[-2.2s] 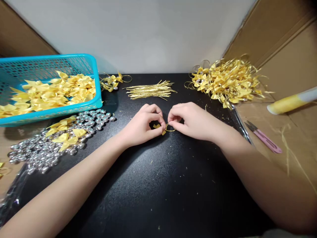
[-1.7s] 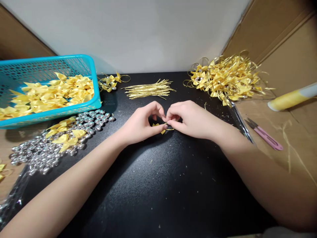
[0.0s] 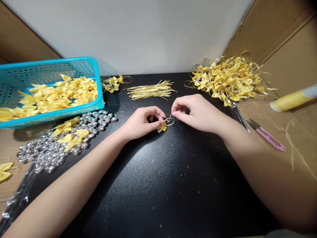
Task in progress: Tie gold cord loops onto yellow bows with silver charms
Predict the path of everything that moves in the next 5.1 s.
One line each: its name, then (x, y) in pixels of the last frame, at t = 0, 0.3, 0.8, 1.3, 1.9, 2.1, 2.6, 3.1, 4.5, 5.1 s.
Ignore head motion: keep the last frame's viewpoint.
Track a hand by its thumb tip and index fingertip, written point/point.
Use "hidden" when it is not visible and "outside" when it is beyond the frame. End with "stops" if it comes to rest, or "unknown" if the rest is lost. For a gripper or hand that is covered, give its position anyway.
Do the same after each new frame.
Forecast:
yellow bow with silver charm: (162, 127) (161, 127) (161, 130) (157, 124) (162, 130) (161, 129) (170, 131) (171, 130) (173, 138) (172, 136)
gold cord with needle: (170, 120) (170, 119) (170, 120) (171, 126) (172, 119) (172, 121) (176, 130) (177, 126) (174, 143) (173, 145)
left hand: (164, 122)/(164, 121) (164, 121)/(164, 120) (164, 132)/(167, 125) (160, 119)/(159, 121) (162, 124)/(161, 125) (162, 124)/(162, 126) (164, 126)/(167, 124) (171, 126)/(172, 129) (176, 133)/(173, 136) (177, 134)/(174, 138)
right hand: (175, 114)/(175, 117) (178, 112)/(177, 115) (179, 114)/(179, 117) (183, 124)/(182, 127) (181, 115)/(183, 118) (180, 118)/(183, 121) (173, 117)/(174, 120) (172, 117)/(173, 120) (173, 120)/(172, 122) (179, 132)/(177, 135)

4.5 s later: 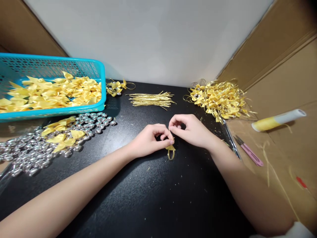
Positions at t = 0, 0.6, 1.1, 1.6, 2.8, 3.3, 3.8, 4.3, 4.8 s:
right hand: (172, 130)/(171, 132) (177, 142)/(175, 144) (177, 141)/(175, 145) (176, 139)/(177, 143) (174, 140)/(177, 145) (177, 140)/(177, 144) (176, 140)/(176, 145) (176, 141)/(177, 146) (177, 141)/(175, 143)

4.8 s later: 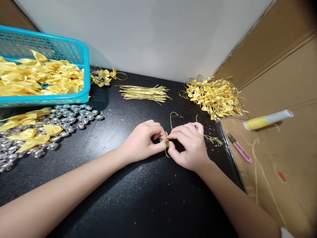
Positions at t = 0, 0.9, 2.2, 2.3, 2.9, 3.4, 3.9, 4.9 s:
yellow bow with silver charm: (166, 141) (166, 144) (159, 148) (158, 149) (161, 136) (167, 150) (164, 145) (160, 140)
gold cord with needle: (167, 153) (167, 153) (164, 156) (164, 156) (166, 135) (173, 137) (160, 152) (170, 141)
left hand: (165, 141)/(163, 145) (169, 138)/(168, 140) (171, 136)/(166, 142) (171, 138)/(166, 144) (165, 130)/(168, 124) (174, 151)/(168, 158) (172, 138)/(167, 148) (165, 137)/(167, 142)
right hand: (171, 140)/(170, 141) (171, 140)/(172, 144) (170, 137)/(167, 135) (172, 137)/(171, 141) (169, 141)/(169, 144) (182, 128)/(180, 134) (177, 136)/(174, 137) (179, 146)/(182, 154)

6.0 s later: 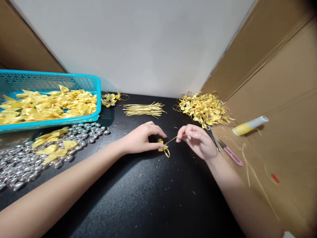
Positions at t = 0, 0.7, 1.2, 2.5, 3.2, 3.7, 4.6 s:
yellow bow with silver charm: (162, 145) (174, 147) (171, 152) (166, 154) (166, 154) (166, 154) (166, 151)
gold cord with needle: (171, 141) (180, 143) (179, 152) (170, 148) (172, 146) (171, 146) (179, 154)
left hand: (163, 146)/(166, 138) (181, 165)/(179, 132) (167, 147)/(165, 142) (160, 154)/(162, 157) (159, 155)/(162, 157) (161, 152)/(163, 154) (161, 149)/(162, 151)
right hand: (188, 133)/(190, 140) (195, 135)/(198, 143) (193, 148)/(197, 156) (180, 139)/(184, 148) (185, 136)/(190, 143) (184, 136)/(189, 145) (190, 148)/(197, 156)

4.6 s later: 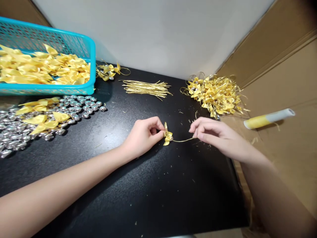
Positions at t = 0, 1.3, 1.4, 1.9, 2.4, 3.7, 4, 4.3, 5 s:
gold cord with needle: (183, 140) (161, 167) (161, 167) (162, 168) (162, 168) stops
right hand: (196, 135)/(203, 144) (169, 128)/(170, 133) (168, 127)/(169, 130) (169, 131)/(167, 126) (176, 131)/(170, 130) (174, 132)/(170, 132) (171, 132)/(169, 136) (175, 131)/(172, 140) (171, 133)/(172, 139)

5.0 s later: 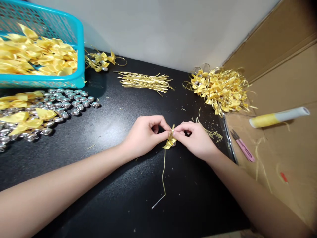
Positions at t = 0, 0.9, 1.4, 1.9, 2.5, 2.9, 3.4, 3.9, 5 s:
yellow bow with silver charm: (170, 140) (170, 141) (170, 140) (169, 140) (169, 142) (168, 143) (166, 145) (165, 145) (165, 149)
gold cord with needle: (163, 174) (163, 174) (163, 174) (163, 174) (164, 174) (163, 175) (162, 175) (162, 174) (161, 163)
left hand: (170, 133)/(168, 135) (169, 133)/(168, 135) (170, 133)/(168, 135) (170, 133)/(169, 135) (167, 131)/(166, 132) (166, 130)/(166, 132) (165, 131)/(166, 133) (164, 130)/(165, 132) (162, 119)/(158, 121)
right hand: (172, 133)/(173, 139) (174, 134)/(172, 137) (174, 134)/(172, 138) (173, 133)/(173, 139) (174, 137)/(174, 143) (174, 137)/(174, 144) (170, 139)/(171, 145) (170, 141)/(170, 146) (170, 144)/(171, 151)

